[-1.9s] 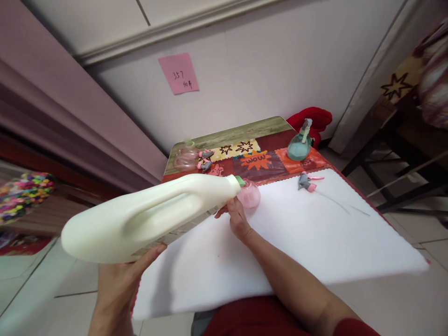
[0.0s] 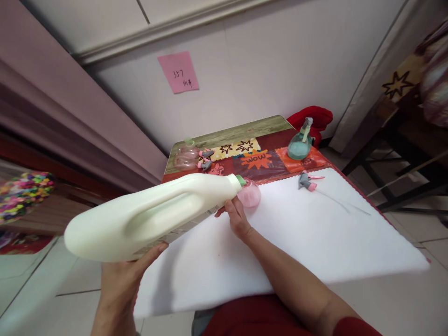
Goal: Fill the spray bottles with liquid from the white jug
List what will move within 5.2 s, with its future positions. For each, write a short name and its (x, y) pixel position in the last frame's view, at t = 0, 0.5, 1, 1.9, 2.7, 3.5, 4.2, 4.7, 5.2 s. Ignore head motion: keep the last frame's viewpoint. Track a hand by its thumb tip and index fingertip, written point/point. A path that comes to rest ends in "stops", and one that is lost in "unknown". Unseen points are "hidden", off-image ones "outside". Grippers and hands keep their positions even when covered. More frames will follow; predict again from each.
white jug with green spout: (158, 216) (168, 216) (161, 205) (152, 208) stops
translucent pink spray bottle: (251, 196) (251, 196) (251, 196) (251, 196) (247, 189) (235, 235) (229, 243) (237, 252) (247, 257)
gray and pink spray head with tube: (307, 182) (307, 182) (307, 182) (307, 182) (307, 179) outside (373, 128) (257, 186) (264, 192)
left hand: (165, 245)/(144, 226) (170, 240)/(157, 222) (157, 246)/(157, 225) (200, 265)/(198, 246) (261, 200)/(240, 185) (208, 255)/(237, 216) (196, 255)/(229, 221) (202, 243)/(251, 243) (218, 241)/(262, 249)
right hand: (227, 200)/(220, 196) (212, 210)/(215, 193) (146, 232)/(166, 195) (189, 238)/(191, 204) (315, 186)/(315, 188) unknown

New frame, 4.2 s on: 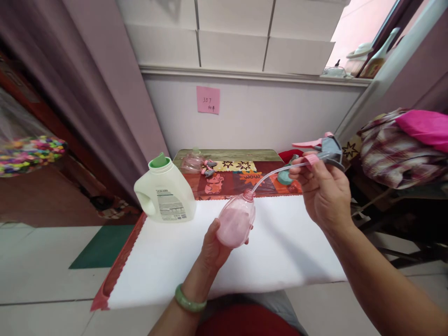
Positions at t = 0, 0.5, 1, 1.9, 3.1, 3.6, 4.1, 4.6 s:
translucent pink spray bottle: (236, 222) (242, 229) (248, 234) (239, 232) (237, 227) (238, 225) (239, 221) (238, 221)
gray and pink spray head with tube: (326, 152) (266, 180) (272, 183) (268, 181) (275, 186) (268, 178) (272, 178) (265, 177)
left hand: (219, 217)/(238, 206) (221, 212)/(255, 219) (231, 215)/(262, 225) (227, 211)/(250, 219) (212, 208)/(236, 208) (253, 244)/(228, 227) (223, 205)/(244, 210) (252, 237)/(228, 216)
right hand: (315, 158)/(306, 157) (266, 194)/(256, 192) (272, 184)/(261, 198) (261, 186)/(256, 202) (266, 190)/(257, 202) (259, 181)/(252, 195) (264, 182)/(256, 195) (259, 177)/(252, 191)

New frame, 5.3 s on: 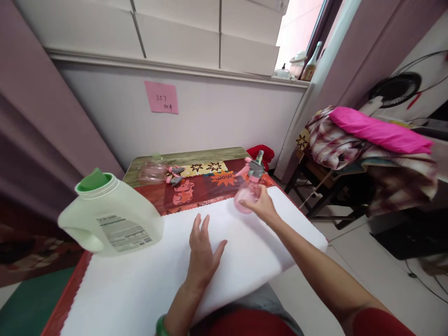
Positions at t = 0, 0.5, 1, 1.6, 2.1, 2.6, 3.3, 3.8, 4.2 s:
translucent pink spray bottle: (246, 197) (269, 177) (268, 178) stops
gray and pink spray head with tube: (253, 171) (276, 160) (274, 162) (271, 164) stops
translucent pink spray bottle: (152, 175) (152, 175) (152, 175) (152, 175) (152, 175) (177, 176) (190, 207) (210, 214) (217, 234)
gray and pink spray head with tube: (174, 180) (174, 180) (174, 180) (174, 180) (169, 181) (199, 172) (204, 174) (232, 180) (232, 179)
left hand: (222, 239)/(208, 218) (213, 242)/(205, 228) (212, 245)/(206, 230) (213, 255)/(207, 233) (214, 259)/(206, 234) (211, 250)/(198, 229) (190, 207)/(184, 201) (217, 226)/(206, 215) (200, 217)/(230, 234)
right hand: (240, 202)/(252, 188) (265, 178)/(275, 172) unknown

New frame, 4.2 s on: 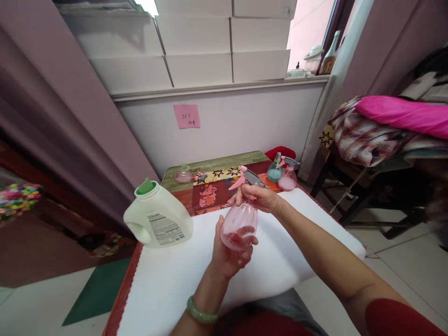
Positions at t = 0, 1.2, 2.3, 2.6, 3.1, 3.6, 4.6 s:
white jug with green spout: (158, 217) (158, 217) (158, 217) (158, 217) (158, 217) (158, 221) (188, 212)
translucent pink spray bottle: (239, 227) (223, 222) (234, 206) (237, 203) (237, 206) stops
gray and pink spray head with tube: (249, 179) (270, 184) (271, 200) stops
left hand: (224, 214)/(251, 230) (226, 226)/(221, 218) unknown
right hand: (244, 186)/(254, 200) (271, 192)/(273, 187) (253, 206)/(252, 191) (243, 204)/(248, 192) (223, 225)/(228, 201) (145, 222)/(164, 189) (200, 214)/(205, 196)

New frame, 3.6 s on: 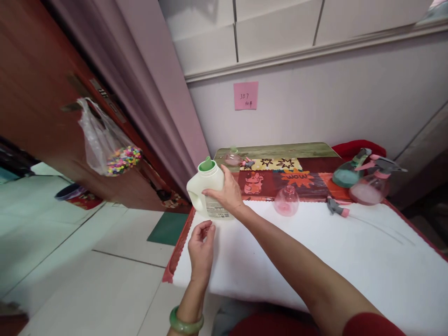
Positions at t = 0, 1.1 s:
white jug with green spout: (210, 193) (236, 192)
left hand: (214, 226)/(210, 223) (209, 192)/(221, 183)
right hand: (203, 193)/(219, 166) (252, 199)/(256, 182)

